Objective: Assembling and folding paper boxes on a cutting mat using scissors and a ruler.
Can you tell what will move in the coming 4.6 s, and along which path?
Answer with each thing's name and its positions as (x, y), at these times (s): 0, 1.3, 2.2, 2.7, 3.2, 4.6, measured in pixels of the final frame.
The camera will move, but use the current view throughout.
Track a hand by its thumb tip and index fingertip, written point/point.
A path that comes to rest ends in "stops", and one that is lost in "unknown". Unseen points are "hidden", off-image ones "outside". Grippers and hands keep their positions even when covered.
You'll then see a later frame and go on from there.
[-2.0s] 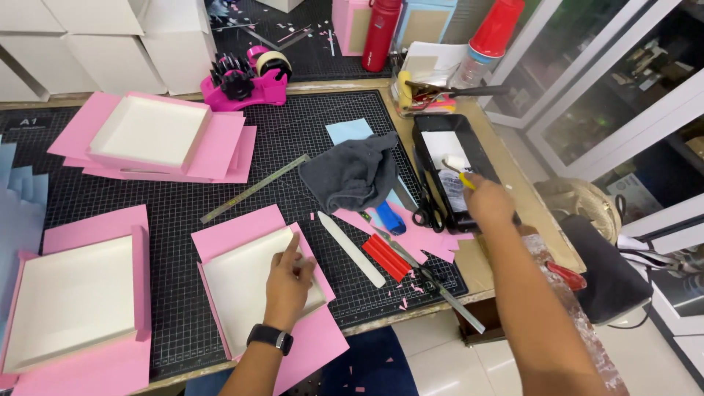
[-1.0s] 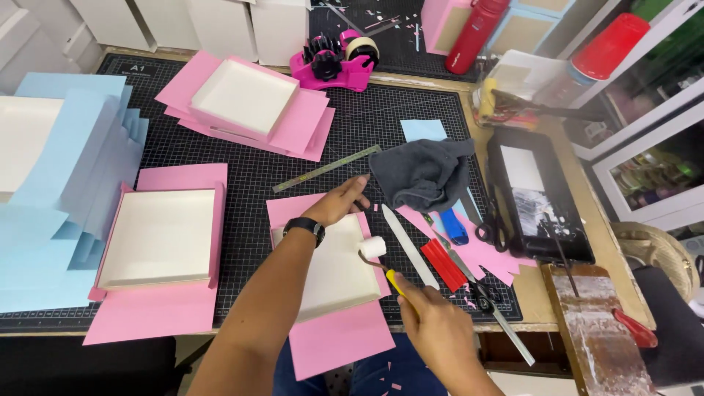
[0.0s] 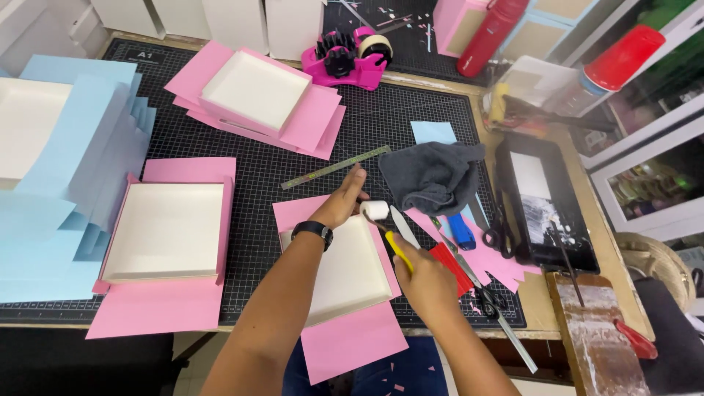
yellow-handled glue roller: (392, 239) (439, 305) (453, 309) (442, 312) (549, 239) (542, 237)
red plastic scraper: (452, 267) (452, 267) (452, 267) (452, 267) (452, 267) (373, 311)
left hand: (361, 169)/(358, 164) (363, 173)/(364, 164) (360, 173)/(364, 165) (361, 172)/(364, 165) (386, 271)/(382, 235) (389, 248)/(381, 260)
right hand: (400, 263)/(395, 239) (450, 339)/(441, 305) (460, 342)/(451, 307) (454, 341)/(444, 308) (541, 253)/(546, 238) (382, 317)/(383, 289)

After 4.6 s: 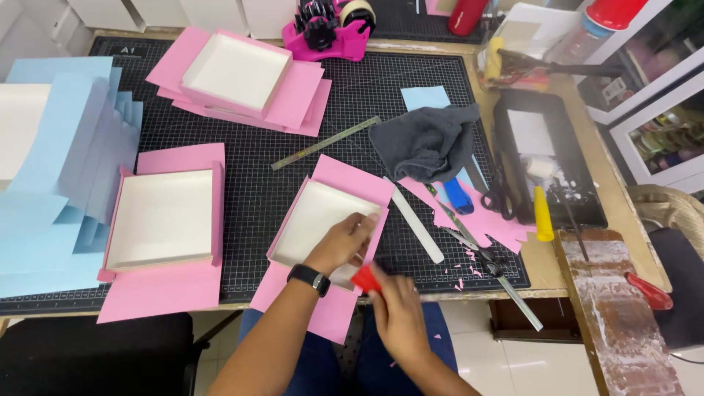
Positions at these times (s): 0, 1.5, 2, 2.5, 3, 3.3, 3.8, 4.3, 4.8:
white box with pink paper flaps: (327, 233) (330, 215) (330, 218) (330, 218) (321, 218) stops
red plastic scraper: (367, 279) (487, 251) stops
left hand: (378, 216)/(374, 230) (378, 242)/(380, 211) (416, 171)/(418, 171) (402, 250)/(397, 248) (356, 272)/(357, 269) (358, 268)/(351, 268) (357, 267)/(350, 264) (343, 272)/(339, 266) (327, 275)/(322, 271)
right hand: (377, 285)/(376, 257) (424, 180)/(430, 154) (430, 174)/(430, 168) (403, 178)/(403, 170) (366, 224)/(365, 212) (364, 225)/(367, 213) (368, 267)/(354, 267) (361, 263)/(357, 264) (343, 268)/(344, 266)

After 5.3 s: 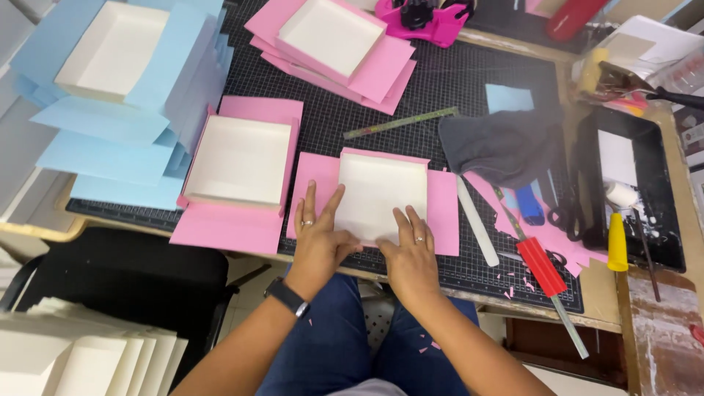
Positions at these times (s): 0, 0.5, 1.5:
left hand: (365, 246)/(360, 239) (349, 244)/(342, 236) (352, 241)/(336, 240)
right hand: (378, 246)/(378, 239) (358, 244)/(357, 240) (418, 246)/(427, 243)

